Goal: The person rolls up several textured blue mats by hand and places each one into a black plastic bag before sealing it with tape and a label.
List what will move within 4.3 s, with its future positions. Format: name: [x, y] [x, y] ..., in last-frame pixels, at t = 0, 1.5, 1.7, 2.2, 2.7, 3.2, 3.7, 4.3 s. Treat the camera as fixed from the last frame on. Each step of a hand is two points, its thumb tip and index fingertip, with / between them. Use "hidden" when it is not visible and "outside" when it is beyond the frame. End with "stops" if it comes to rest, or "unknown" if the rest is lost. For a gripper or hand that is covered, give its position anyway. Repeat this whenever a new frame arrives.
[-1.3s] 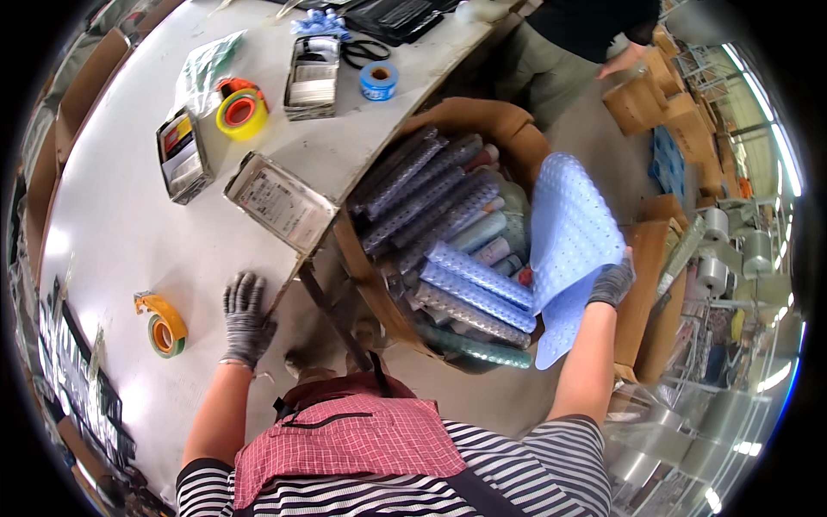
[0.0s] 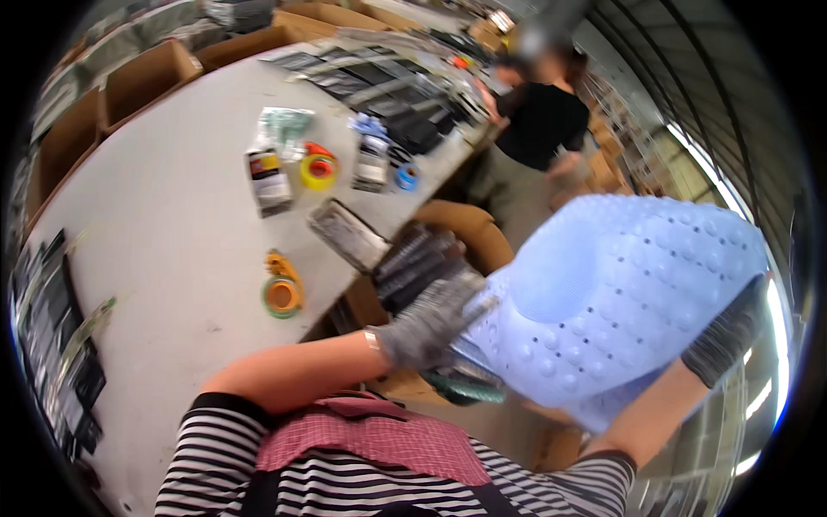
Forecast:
light blue textured bath mat: [614, 297] [140, 258] [148, 268] [139, 246] [148, 258] [140, 262] [144, 252] [133, 252]
orange tape dispenser with green roll: [282, 287] [277, 279] [282, 264] [265, 255] stops
left hand: [465, 361]/[493, 302] [171, 356]/[177, 352] [184, 383]/[198, 378] [184, 333]/[165, 307] [202, 353]/[186, 342] [184, 349]/[171, 354] [165, 354]/[153, 357] [169, 332]/[159, 333]
right hand: [758, 276]/[745, 257] [302, 318]/[295, 273] [309, 307]/[299, 265] [226, 271]/[219, 263] [232, 320]/[222, 300] [216, 308]/[231, 291] [212, 297]/[226, 271] [195, 303]/[191, 286]

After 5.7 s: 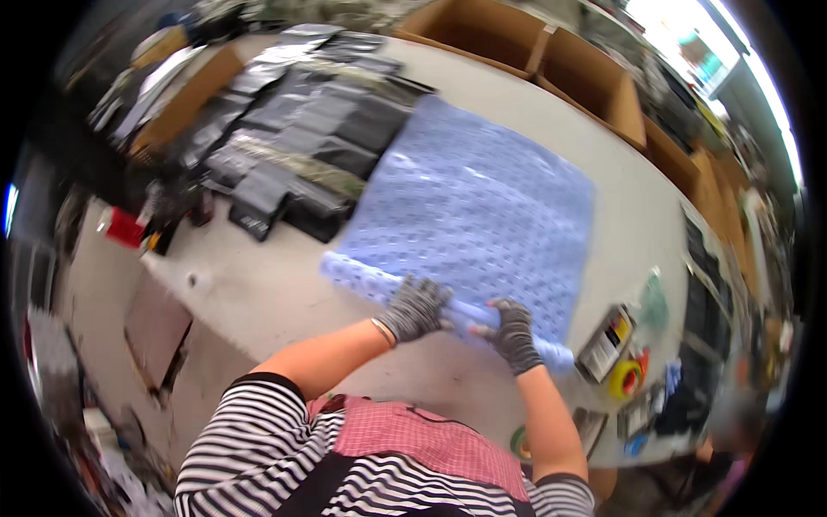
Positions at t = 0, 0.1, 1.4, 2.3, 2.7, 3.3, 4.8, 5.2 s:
light blue textured bath mat: [465, 233] [471, 230] [470, 251] [476, 264] [487, 246] [465, 308] [429, 337] [432, 339]
left hand: [443, 324]/[442, 292] [451, 300]/[451, 278] [433, 321]/[447, 279] [451, 330]/[454, 293] [472, 269]/[476, 245] [432, 346]/[450, 309] [351, 295]/[348, 289] [348, 302]/[347, 285]
right hand: [470, 333]/[490, 305] [469, 323]/[489, 300] [488, 291]/[498, 300] [493, 303]/[509, 298] [494, 274]/[511, 268] [483, 327]/[498, 319] [520, 342]/[526, 339] [472, 385]/[492, 363]

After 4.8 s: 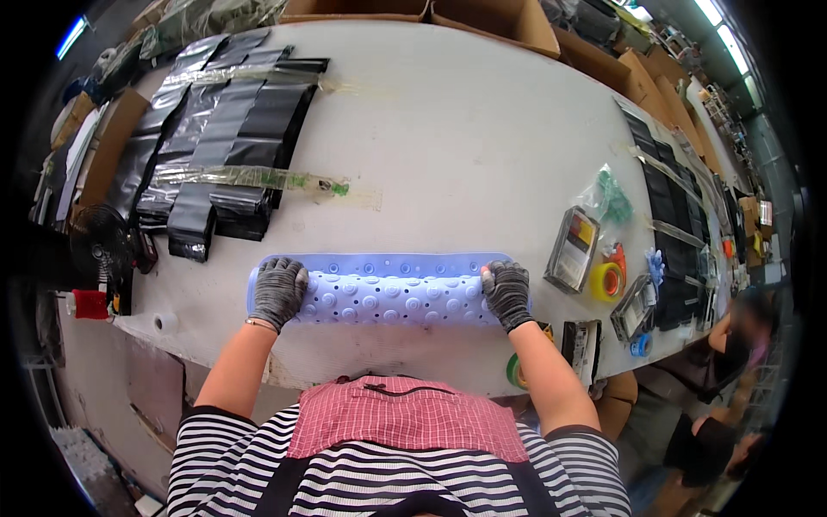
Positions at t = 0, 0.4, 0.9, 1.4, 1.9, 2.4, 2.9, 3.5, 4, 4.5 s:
light blue textured bath mat: [390, 292] [393, 293] [396, 288] [399, 285] [384, 310] stops
orange tape dispenser with green roll: [519, 366] [519, 366] [543, 368] [488, 343] [482, 339] stops
clear plastic film sheet: hidden hidden hidden hidden hidden hidden [506, 293] [503, 294] [488, 318] [449, 327]
left hand: [302, 274]/[299, 270] [301, 282]/[295, 266] [355, 324]/[361, 280] [358, 318]/[368, 271] [368, 355]/[376, 328] [426, 402]/[434, 394] [401, 314]/[407, 296] [396, 312]/[401, 293] [398, 313]/[403, 293] [401, 316]/[406, 298]
right hand: [485, 272]/[492, 268] [448, 328]/[460, 300] [517, 329]/[536, 310] [487, 346]/[486, 354] [460, 415]/[457, 416] [424, 391]/[422, 392] [491, 308]/[500, 306] [480, 290]/[480, 287] [443, 315]/[443, 314] [380, 356]/[381, 353]

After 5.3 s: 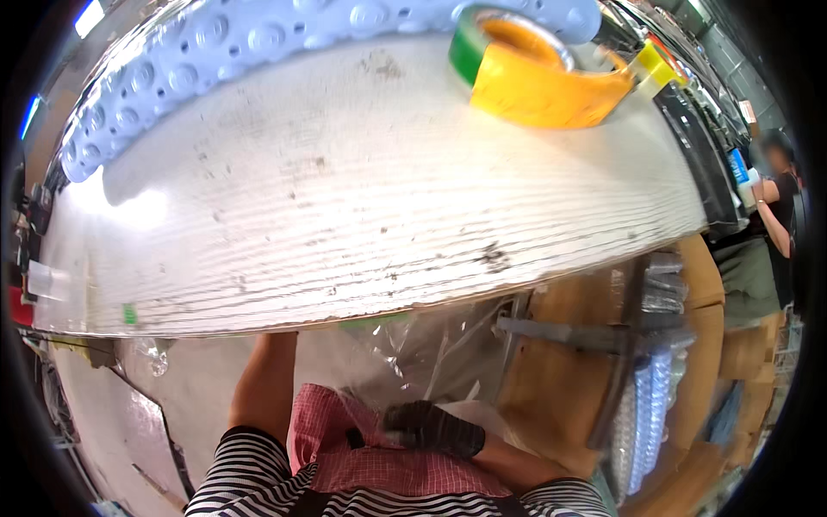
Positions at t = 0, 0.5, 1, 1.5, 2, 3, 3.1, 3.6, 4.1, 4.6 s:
clear plastic film sheet: [413, 355] outside hidden hidden outside hidden hidden outside outside [312, 7]
left hand: [286, 267]/[291, 266] [176, 430]/[162, 393] unknown

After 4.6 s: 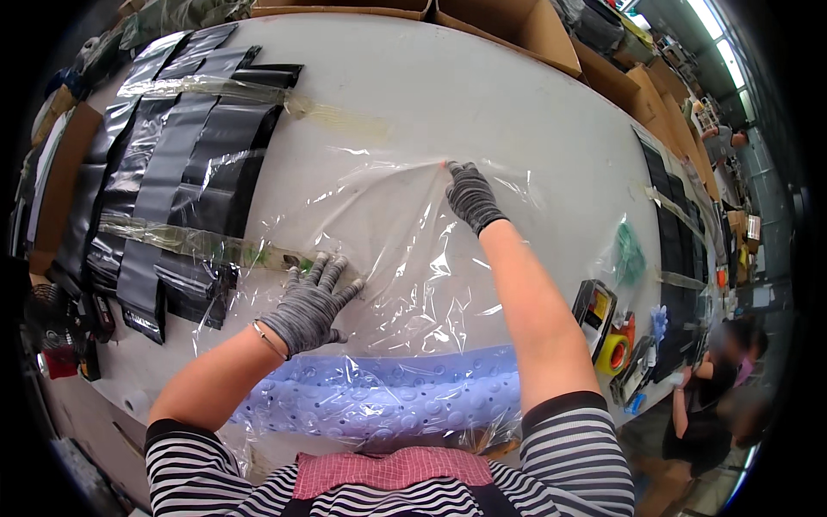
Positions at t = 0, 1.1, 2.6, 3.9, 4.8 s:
clear plastic film sheet: [388, 284] [394, 278] [454, 401] [370, 284] [394, 260]
left hand: [345, 339]/[358, 283] [346, 338]/[360, 284] [643, 348]/[637, 311] [383, 440]/[399, 394] [348, 317]/[366, 268]
right hand: [454, 186]/[448, 166] [459, 180]/[452, 157] [713, 394]/[716, 326] [481, 322]/[474, 293] [441, 237]/[440, 206]

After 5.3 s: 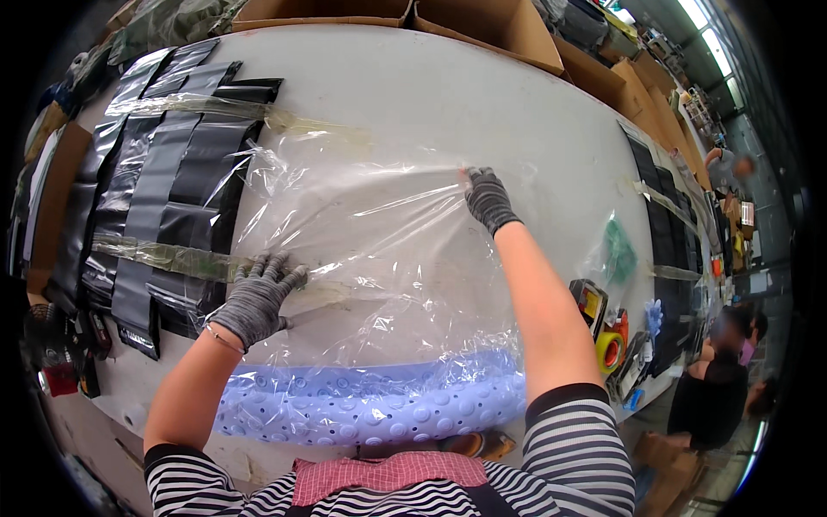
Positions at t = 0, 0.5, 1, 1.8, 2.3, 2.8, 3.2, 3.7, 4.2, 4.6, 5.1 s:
light blue textured bath mat: [375, 406] [375, 406] [375, 406] [375, 406] [375, 406] [375, 406] [375, 406] [361, 410] [373, 377] [372, 368] [359, 425]
orange tape dispenser with green roll: [481, 446] [481, 446] [481, 446] [481, 446] [481, 446] [481, 446] [481, 446] [481, 446] [470, 444] [534, 435] [532, 448]
clear plastic film sheet: [381, 258] [376, 259] [356, 270] [387, 265] [376, 244] [357, 238] [338, 236] [337, 244] [386, 249] [370, 257] [299, 325]
left hand: [290, 327]/[302, 271] [285, 328]/[297, 272] [206, 290]/[198, 260] [194, 361]/[198, 352] [189, 350]/[188, 350] [184, 345]/[183, 343] [194, 363]/[191, 362] [323, 455]/[317, 415] [333, 409]/[344, 354] [335, 399]/[349, 351] [340, 461]/[338, 415]
right hand: [470, 185]/[465, 167] [469, 175]/[467, 155] [559, 312]/[557, 311] [545, 346]/[543, 345] [536, 351]/[536, 353] [538, 333]/[538, 332] [535, 347]/[538, 346] [530, 349]/[535, 347] [447, 455]/[458, 435] [496, 440]/[519, 417] [420, 435]/[407, 407]

